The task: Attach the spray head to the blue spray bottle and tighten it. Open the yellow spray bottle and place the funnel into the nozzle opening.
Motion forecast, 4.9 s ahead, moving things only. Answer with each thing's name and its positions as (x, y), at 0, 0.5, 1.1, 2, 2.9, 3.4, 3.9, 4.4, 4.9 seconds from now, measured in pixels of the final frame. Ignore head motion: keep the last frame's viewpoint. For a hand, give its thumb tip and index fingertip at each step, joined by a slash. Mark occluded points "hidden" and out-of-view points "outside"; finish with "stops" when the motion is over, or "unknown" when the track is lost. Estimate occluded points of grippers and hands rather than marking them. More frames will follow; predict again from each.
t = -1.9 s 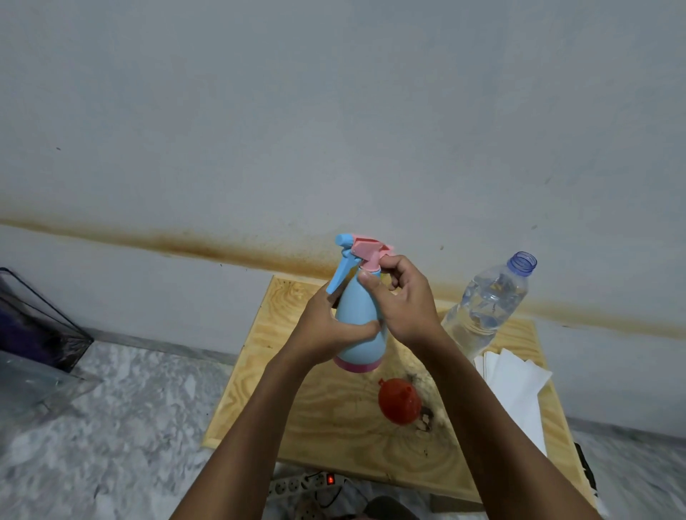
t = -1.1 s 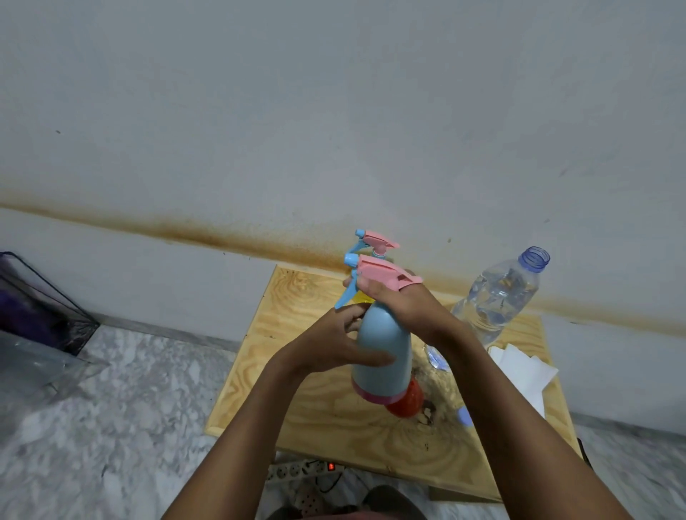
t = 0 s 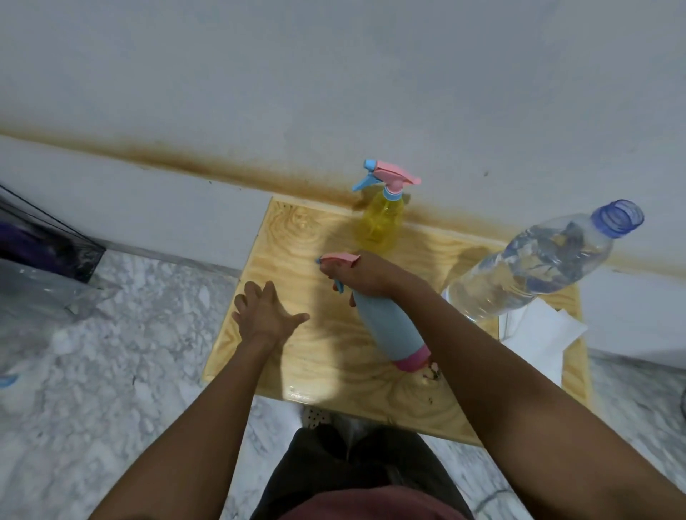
blue spray bottle with pink head: (384, 317) (389, 315) (393, 309) (392, 315) (320, 236) (306, 202) (305, 195) (307, 202) (307, 202)
yellow spray bottle: (381, 222) (381, 222) (381, 222) (381, 222) (381, 222) (380, 230) (379, 235) (361, 261) (361, 266)
pink and blue spray head with tube: (390, 178) (390, 178) (390, 178) (390, 178) (390, 178) (394, 183) (397, 187) (365, 189) (361, 196)
left hand: (311, 313)/(274, 291) (311, 314)/(273, 291) (310, 314)/(272, 288) (311, 315)/(275, 292) (331, 255)/(317, 217) (311, 213)/(299, 182) (319, 224)/(293, 191) (377, 271)/(355, 222) (377, 280)/(360, 223)
right hand: (321, 263)/(318, 266) (334, 278)/(324, 264) (330, 265)/(331, 269) (327, 254)/(334, 264) (324, 211)/(334, 197) (375, 197)/(392, 189) (382, 197)/(391, 192) (351, 216)/(372, 197) (348, 225)/(361, 206)

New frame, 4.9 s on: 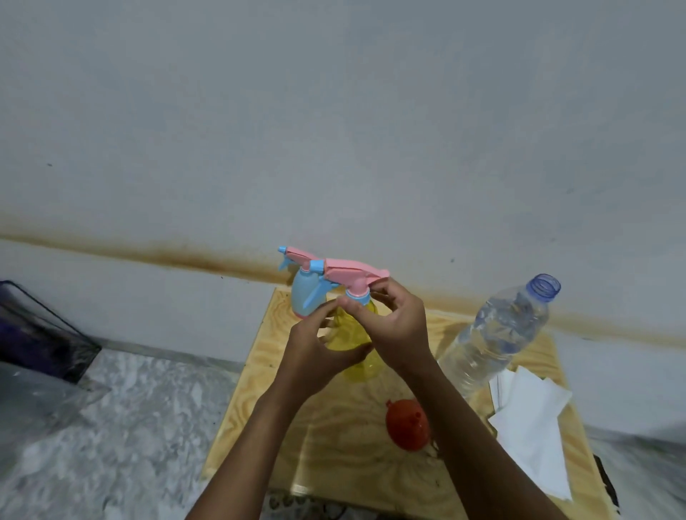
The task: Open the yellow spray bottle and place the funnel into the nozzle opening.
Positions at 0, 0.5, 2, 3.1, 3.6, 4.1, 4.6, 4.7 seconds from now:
yellow spray bottle: (355, 339) (362, 350) (349, 371) (351, 378) (354, 376) (356, 374) (366, 376) (367, 375)
pink and blue spray head with tube: (352, 277) (357, 273) (452, 245) (380, 339) stops
red funnel: (408, 423) (408, 423) (408, 423) (408, 423) (408, 423) (405, 420) (425, 411) (428, 398)
left hand: (369, 344)/(352, 298) (374, 349)/(365, 309) (366, 386)/(341, 348) (370, 386)/(352, 356) (372, 387)/(352, 354) (372, 385)/(355, 351) (383, 385)/(363, 353) (385, 386)/(364, 354)
right hand: (343, 299)/(352, 284) (357, 294)/(348, 280) (448, 267)/(432, 262) (387, 345)/(391, 356) (399, 339)/(400, 336) (406, 431)/(417, 404) (439, 404)/(441, 396) (441, 395)/(445, 386)

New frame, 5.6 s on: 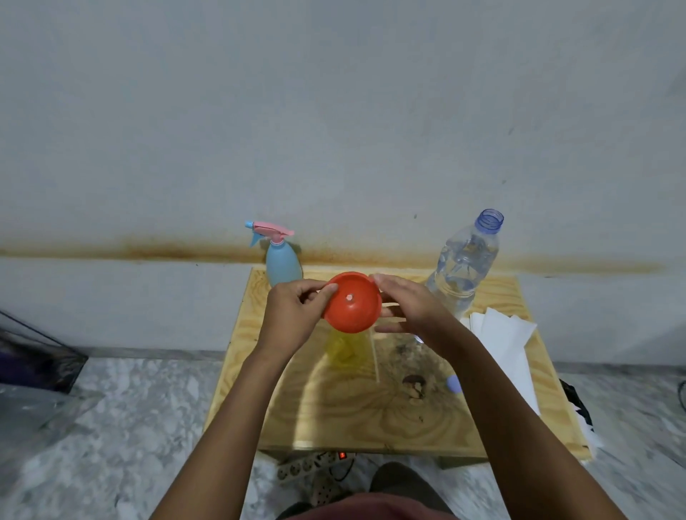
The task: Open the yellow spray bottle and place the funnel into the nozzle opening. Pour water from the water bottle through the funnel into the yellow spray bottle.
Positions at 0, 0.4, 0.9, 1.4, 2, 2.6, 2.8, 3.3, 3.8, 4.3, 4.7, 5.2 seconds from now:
large clear water bottle: (461, 270) (461, 270) (461, 270) (461, 270) (460, 280) (468, 282) (474, 278) (462, 313) (455, 329) (457, 335) (469, 360) (464, 371)
left hand: (333, 285)/(336, 284) (332, 286)/(332, 292) (330, 290)/(327, 284) (404, 254)/(393, 235) (488, 263)/(459, 231) (506, 260)/(468, 223) (500, 238)/(471, 202) (372, 323)/(322, 273) (377, 330)/(333, 280) (383, 327)/(334, 282) stops
right hand: (374, 277)/(366, 281) (365, 299)/(361, 298) (368, 294)/(366, 302) (462, 297)/(470, 291) (448, 283)/(467, 255) (449, 280)/(487, 252) (459, 268)/(513, 230) (454, 291)/(480, 240) (459, 290)/(467, 255) (453, 294)/(454, 253) (440, 307)/(430, 266) (426, 318)/(415, 279)

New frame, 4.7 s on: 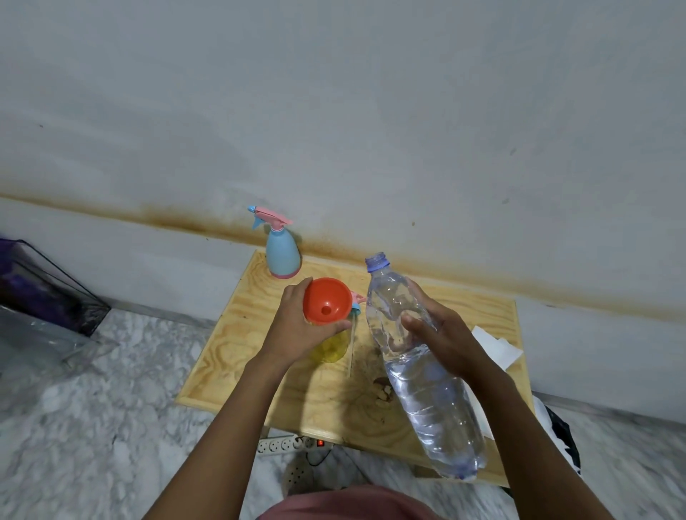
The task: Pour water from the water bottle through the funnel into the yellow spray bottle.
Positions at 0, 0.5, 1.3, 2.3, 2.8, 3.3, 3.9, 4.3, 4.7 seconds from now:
large clear water bottle: (420, 371) (416, 380) (416, 387) (424, 387) (425, 386) (423, 383) (421, 382) (414, 371) (418, 337)
right hand: (401, 315)/(404, 274) (388, 323)/(388, 284) (380, 331)/(370, 299) (384, 328)/(374, 296) (383, 328)/(373, 298) (381, 327)/(369, 297) (378, 327)/(369, 296) (386, 329)/(389, 284) (416, 300)/(437, 261)

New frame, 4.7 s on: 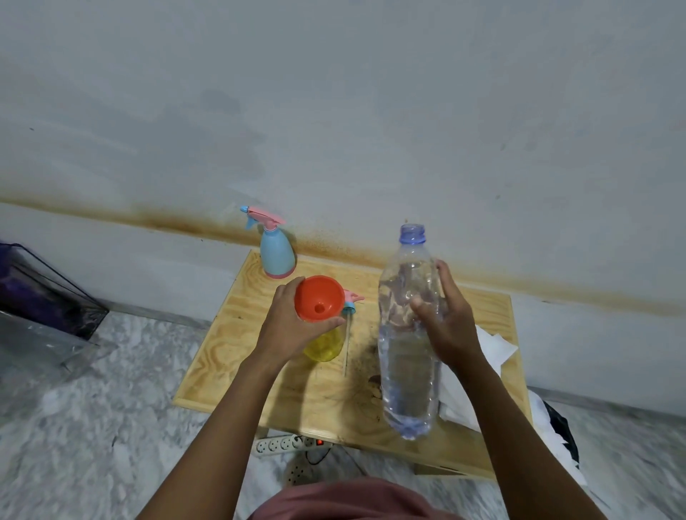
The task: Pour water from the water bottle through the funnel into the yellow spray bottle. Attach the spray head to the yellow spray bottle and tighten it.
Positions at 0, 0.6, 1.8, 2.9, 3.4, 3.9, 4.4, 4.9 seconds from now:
yellow spray bottle: (324, 343) (327, 340) (322, 342) (313, 334) (320, 333) stops
pink and blue spray head with tube: (350, 299) (350, 299) (350, 299) (350, 299) (350, 299) (350, 299) (347, 300) (355, 276)
red funnel: (319, 298) (322, 297) (318, 300) (335, 306) (379, 346) (380, 348) (371, 351) (371, 351)
large clear water bottle: (409, 335) (420, 267) stops
left hand: (342, 319)/(305, 275) (345, 318)/(310, 274) (346, 323)/(299, 270) (328, 329)/(321, 306) (330, 326)/(321, 306) (329, 327)/(322, 309) (328, 328)/(323, 309) (329, 340)/(316, 305)
right hand: (407, 297)/(429, 258) (414, 251)/(443, 238) (337, 293)/(337, 292) (354, 293)/(350, 288) (400, 351)/(397, 346) (395, 345)/(401, 338) (343, 302)/(352, 301) (346, 282)/(348, 288)

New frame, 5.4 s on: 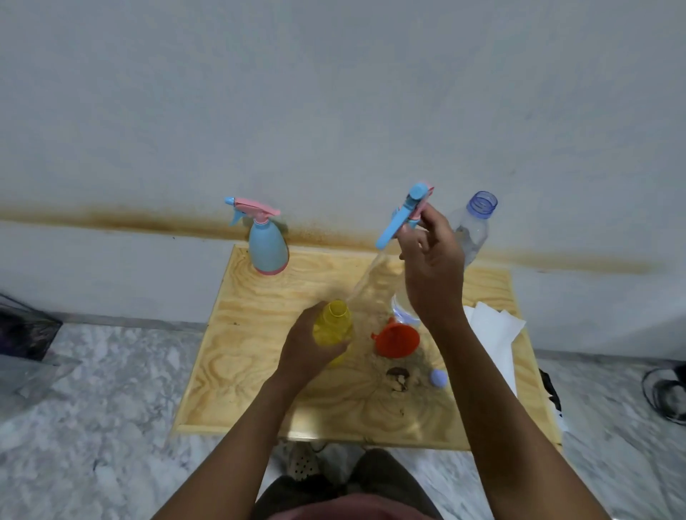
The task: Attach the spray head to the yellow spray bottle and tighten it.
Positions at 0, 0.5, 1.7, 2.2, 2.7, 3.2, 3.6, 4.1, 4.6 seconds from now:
yellow spray bottle: (333, 329) (323, 319) (317, 315) (321, 307) (324, 311) (325, 312) (331, 323) (327, 341) (376, 371)
pink and blue spray head with tube: (415, 205) (334, 245) (311, 232) (327, 210) (327, 227) (320, 222) (324, 231) (333, 248) (322, 300)
left hand: (351, 342)/(329, 305) (342, 330)/(325, 293) (338, 310)/(325, 271) (345, 296)/(331, 263) (348, 301)/(336, 271) (349, 304)/(340, 275) (349, 321)/(333, 285) (328, 341)/(330, 302) (290, 354)/(253, 332)
right hand: (404, 226)/(410, 203) (333, 262)/(337, 243) (324, 262)/(316, 247) (330, 244)/(325, 227) (335, 246)/(321, 236) (322, 245)/(331, 233) (325, 259)/(337, 254) (315, 251)/(304, 245) (308, 304)/(300, 296)

